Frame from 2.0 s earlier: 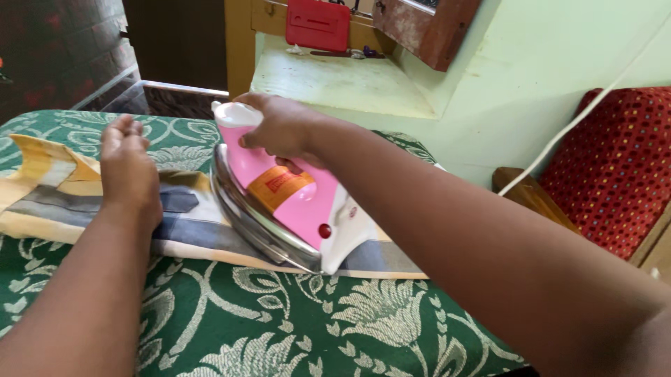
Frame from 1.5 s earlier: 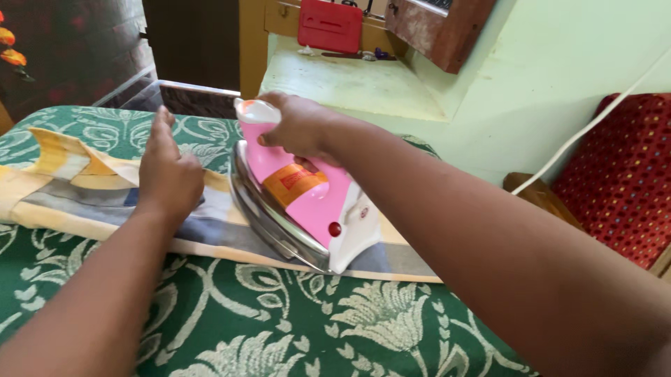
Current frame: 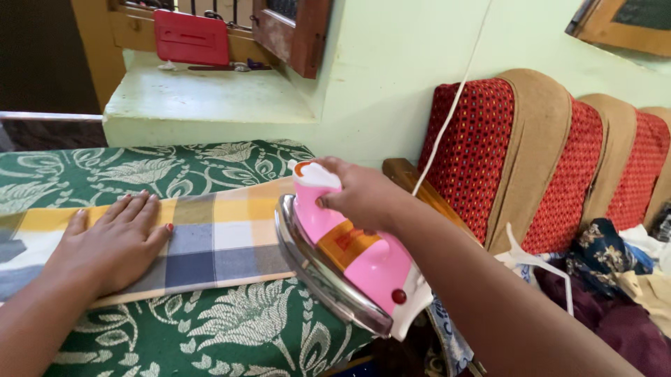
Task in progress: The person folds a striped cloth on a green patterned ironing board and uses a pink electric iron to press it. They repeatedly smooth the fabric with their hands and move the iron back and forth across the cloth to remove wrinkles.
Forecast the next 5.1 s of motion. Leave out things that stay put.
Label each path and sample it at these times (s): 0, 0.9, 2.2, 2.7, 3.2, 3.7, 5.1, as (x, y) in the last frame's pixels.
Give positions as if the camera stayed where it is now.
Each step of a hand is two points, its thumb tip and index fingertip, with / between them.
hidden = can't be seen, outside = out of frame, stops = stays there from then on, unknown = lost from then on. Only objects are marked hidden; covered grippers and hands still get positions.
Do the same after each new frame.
pink electric iron: (349, 253) (282, 209) (149, 267) (297, 262) (203, 264) (26, 269) (130, 286)
yellow and blue checked cloth: (178, 243) (149, 245) (18, 271) (59, 270) (18, 269) outside outside
left hand: (166, 230)/(153, 198) (141, 225)/(134, 194) outside (72, 216)/(79, 168) outside outside outside
right hand: (315, 206)/(312, 166) (253, 169)/(252, 138) (76, 222)/(78, 159) (258, 229)/(239, 170) (157, 248)/(106, 190) outside (63, 258)/(29, 194)

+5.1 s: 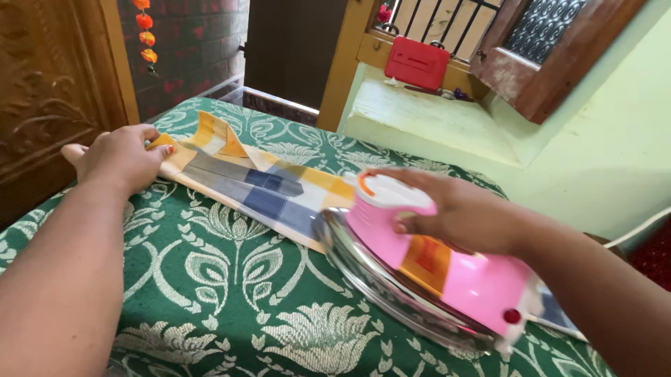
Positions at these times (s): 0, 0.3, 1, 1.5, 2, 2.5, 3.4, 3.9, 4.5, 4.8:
pink electric iron: (421, 267) (417, 256) (305, 205) (421, 232) (392, 226) (349, 218) (415, 215) (358, 177) (312, 160) (349, 180)
yellow and blue checked cloth: (304, 204) (298, 204) (404, 254) (311, 207) (282, 198) (242, 174) (324, 215) (336, 231) (341, 227) (361, 241)
left hand: (171, 149)/(153, 135) (173, 148)/(155, 138) (181, 150)/(156, 137) (182, 151)/(156, 135) (174, 140)/(159, 142) (179, 105)/(165, 92) (209, 132)/(208, 133) (208, 134)/(210, 134) (210, 135)/(210, 133) (208, 135)/(208, 139)
right hand: (391, 226)/(373, 171) (386, 222)/(363, 169) (272, 174)/(246, 121) (389, 199)/(372, 151) (360, 197)/(337, 150) (318, 203)/(280, 148) (394, 184)/(376, 144) (337, 152)/(316, 116) (291, 142)/(260, 102) (330, 156)/(298, 117)

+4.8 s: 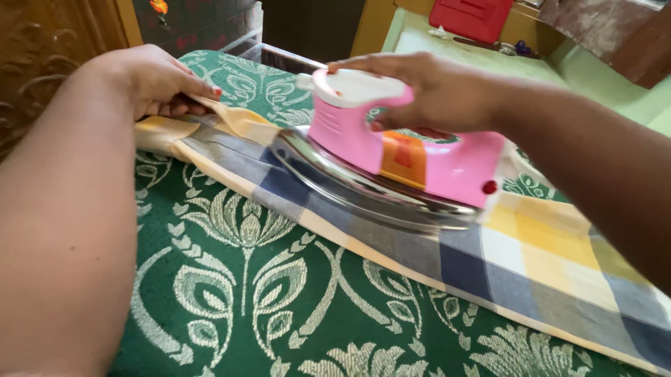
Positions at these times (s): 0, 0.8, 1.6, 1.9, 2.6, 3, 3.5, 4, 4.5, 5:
pink electric iron: (398, 160) (362, 139) (340, 120) (333, 120) (437, 194) (490, 248) (382, 214) (341, 208) (277, 182) (235, 141)
yellow and blue checked cloth: (414, 249) (396, 233) (381, 214) (379, 216) (298, 183) (318, 188) (190, 178) (148, 148) (383, 284) (416, 267)
left hand: (213, 92)/(213, 97) (212, 79)/(215, 83) (215, 89)/(207, 81) (208, 89)/(207, 82) (199, 88)/(197, 79) (197, 76)/(197, 76) (164, 103)/(164, 112) (164, 117)/(153, 111) (152, 97)/(151, 105) (54, 65)/(66, 49)
right hand: (374, 125)/(331, 67) (329, 100)/(298, 46) (307, 84)/(275, 32) (300, 85)/(268, 30) (403, 153)/(384, 88) (452, 207)/(427, 137) (338, 175)/(298, 99) (302, 161)/(266, 78) (233, 132)/(193, 59) (183, 90)/(147, 28)

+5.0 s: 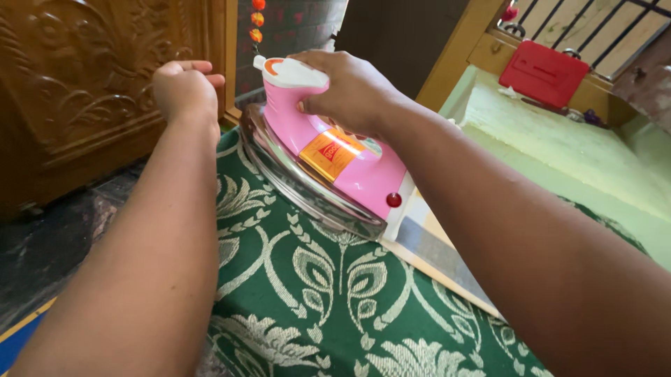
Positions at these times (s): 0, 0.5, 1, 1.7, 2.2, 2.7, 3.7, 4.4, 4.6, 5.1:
pink electric iron: (328, 157) (390, 205) (377, 190) (377, 185) (376, 189) (367, 178) (322, 138) (301, 135) (313, 146) (408, 231)
yellow and blue checked cloth: (425, 236) (425, 236) (425, 236) (476, 264) (476, 266) (465, 260) (399, 219) (399, 219) (399, 219) (298, 157)
left hand: (194, 80)/(205, 68) (208, 87)/(224, 80) (207, 79)/(230, 81) (260, 132)/(257, 123) (257, 132)/(249, 121) (255, 128)/(247, 115) (199, 75)/(212, 69) (179, 74)/(190, 67) (181, 78)/(190, 68) (258, 98)/(281, 84)
right hand: (302, 113)/(286, 65) (358, 156)/(348, 96) (354, 149)/(338, 93) (349, 151)/(327, 94) (361, 148)/(343, 85) (346, 133)/(331, 81) (291, 92)/(282, 45) (278, 95)/(261, 51) (286, 106)/(267, 57) (380, 188)/(369, 127)

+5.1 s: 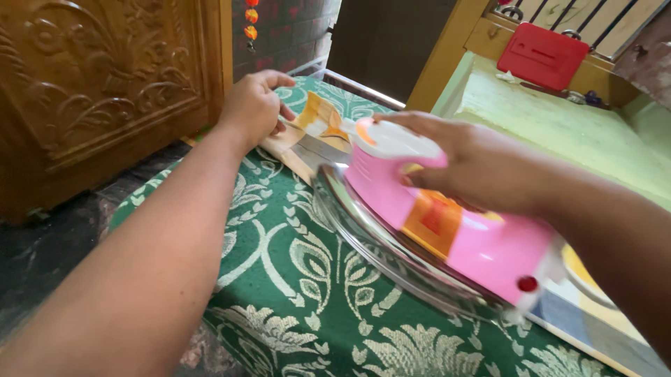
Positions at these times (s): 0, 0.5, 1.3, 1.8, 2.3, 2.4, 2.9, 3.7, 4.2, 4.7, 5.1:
pink electric iron: (430, 225) (495, 246) (410, 143) (403, 135) (363, 114) (365, 118) (366, 123) (379, 144) (361, 127) (364, 162) (441, 228)
yellow and blue checked cloth: (320, 155) (357, 167) (421, 213) (427, 210) (412, 185) (427, 198) stops
left hand: (271, 97)/(293, 83) (321, 89)/(306, 110) (308, 107)/(307, 104) (301, 111)/(309, 102) (274, 80)/(285, 81) (271, 79)/(280, 78) (263, 77)/(275, 73) (284, 83)/(297, 83) (263, 68)/(270, 64) (247, 61)/(259, 56) (327, 83)/(343, 73)
right hand: (400, 183)/(386, 121) (473, 192)/(474, 138) (391, 108)/(372, 67) (390, 98)/(368, 56) (344, 76)/(324, 41) (350, 82)/(332, 50) (349, 85)/(336, 53) (353, 86)/(362, 63) (336, 75)/(339, 59) (344, 119)/(331, 72) (406, 175)/(409, 117)

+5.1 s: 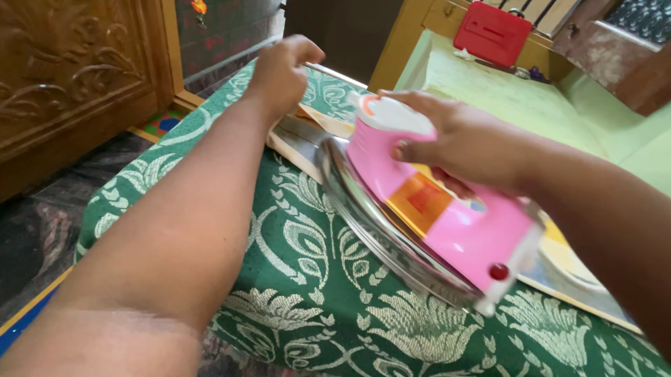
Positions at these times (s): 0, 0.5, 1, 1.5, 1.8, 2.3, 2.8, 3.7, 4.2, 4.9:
pink electric iron: (421, 204) (456, 223) (465, 183) (401, 132) (414, 136) (515, 197) (472, 152) (413, 121) (540, 227) (401, 179)
yellow and blue checked cloth: (309, 141) (334, 163) (368, 192) (414, 206) (419, 205) (395, 186) (410, 191) (412, 191) (398, 185) (506, 244)
left hand: (296, 65)/(312, 54) (301, 104)/(294, 93) (312, 109)/(302, 104) (307, 91)/(301, 93) (298, 99)/(292, 92) (304, 98)/(291, 96) (323, 111)/(311, 105) (307, 84)/(319, 71) (313, 90)/(317, 83) (301, 69)/(312, 70)
right hand: (386, 154)/(385, 97) (436, 166)/(443, 116) (443, 143)/(439, 112) (383, 95)/(373, 73) (384, 103)/(380, 74) (489, 164)/(482, 131) (446, 121)/(450, 109) (386, 90)/(393, 78) (506, 187)/(499, 151) (368, 137)/(373, 98)

